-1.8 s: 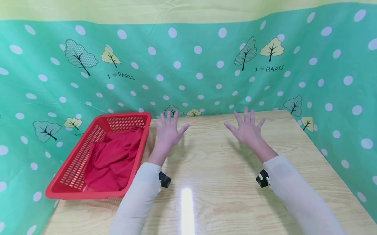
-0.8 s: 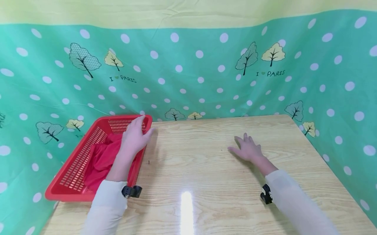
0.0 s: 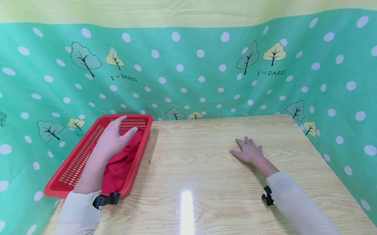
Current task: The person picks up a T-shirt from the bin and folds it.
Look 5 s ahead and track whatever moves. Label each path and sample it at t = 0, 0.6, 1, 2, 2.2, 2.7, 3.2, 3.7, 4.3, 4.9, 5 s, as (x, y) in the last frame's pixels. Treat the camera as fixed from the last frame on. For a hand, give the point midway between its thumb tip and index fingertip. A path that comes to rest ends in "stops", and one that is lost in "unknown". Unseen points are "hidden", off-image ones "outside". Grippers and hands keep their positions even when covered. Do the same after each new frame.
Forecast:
red T-shirt: (120, 164) (120, 164) (120, 164) (122, 152) (124, 156) (124, 157) (125, 143) (124, 127) (152, 108) (188, 122) (192, 125)
left hand: (126, 122) (115, 137) (121, 147) (126, 159) (123, 161) (118, 149) (110, 137) (110, 120) (136, 103) (176, 116) (180, 119)

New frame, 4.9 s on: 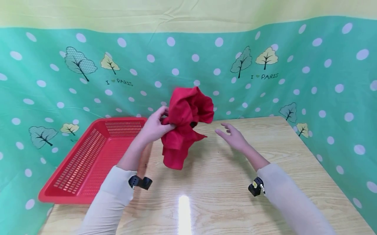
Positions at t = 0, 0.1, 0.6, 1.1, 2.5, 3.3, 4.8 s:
red T-shirt: (184, 124) (188, 127) (199, 133) (200, 134) (212, 142) (211, 142) (209, 146)
left hand: (172, 119) (176, 122) (187, 130) (183, 126) (177, 151) (182, 141) (191, 147)
right hand: (217, 127) (216, 125) (214, 123) (226, 121) (259, 135) (258, 138) (226, 159)

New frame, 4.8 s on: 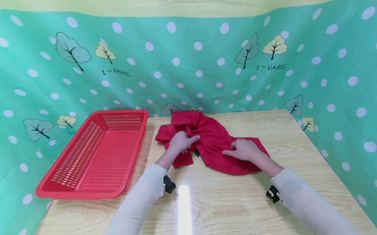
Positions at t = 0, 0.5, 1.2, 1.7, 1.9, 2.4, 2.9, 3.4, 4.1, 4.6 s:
red T-shirt: (211, 142) (212, 145) (209, 156) (210, 156) (210, 157) (206, 154) (206, 154) (205, 150) stops
left hand: (192, 142) (205, 142) (184, 150) (199, 147) (193, 149) (188, 146) (196, 153) (188, 152) unknown
right hand: (228, 155) (211, 137) (225, 148) (220, 136) (229, 138) (233, 133) (221, 134) (240, 130) (252, 129) (260, 134)

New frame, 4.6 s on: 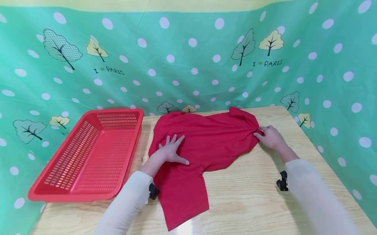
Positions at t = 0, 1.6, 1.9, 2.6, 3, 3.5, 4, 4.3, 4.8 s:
right hand: (256, 132) (263, 128) (267, 127) unknown

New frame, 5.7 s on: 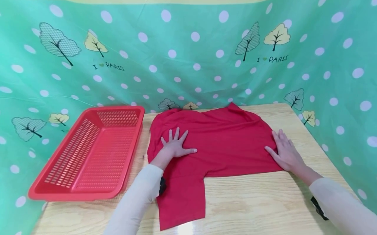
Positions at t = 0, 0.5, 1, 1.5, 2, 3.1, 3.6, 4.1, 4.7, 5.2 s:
red T-shirt: (210, 148) (211, 148) (212, 151) stops
right hand: (269, 140) (249, 138) (253, 141) (248, 134) (247, 130) (225, 136) unknown

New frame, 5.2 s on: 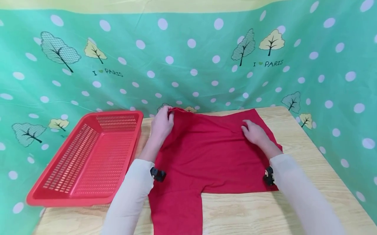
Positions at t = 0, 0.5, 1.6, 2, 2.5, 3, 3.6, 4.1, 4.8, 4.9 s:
red T-shirt: (211, 157) (212, 163) (211, 154) (212, 154) (211, 155) (212, 163) (214, 165) (214, 165) (212, 157) (212, 154)
left hand: (169, 110) (174, 134) (153, 107) (151, 99) (152, 102) (159, 137) (175, 175) (179, 162) (179, 153) (179, 151)
right hand: (242, 125) (259, 122) (273, 103) (274, 104) (271, 107) (279, 122) (274, 141) (269, 142) (256, 142) (255, 140)

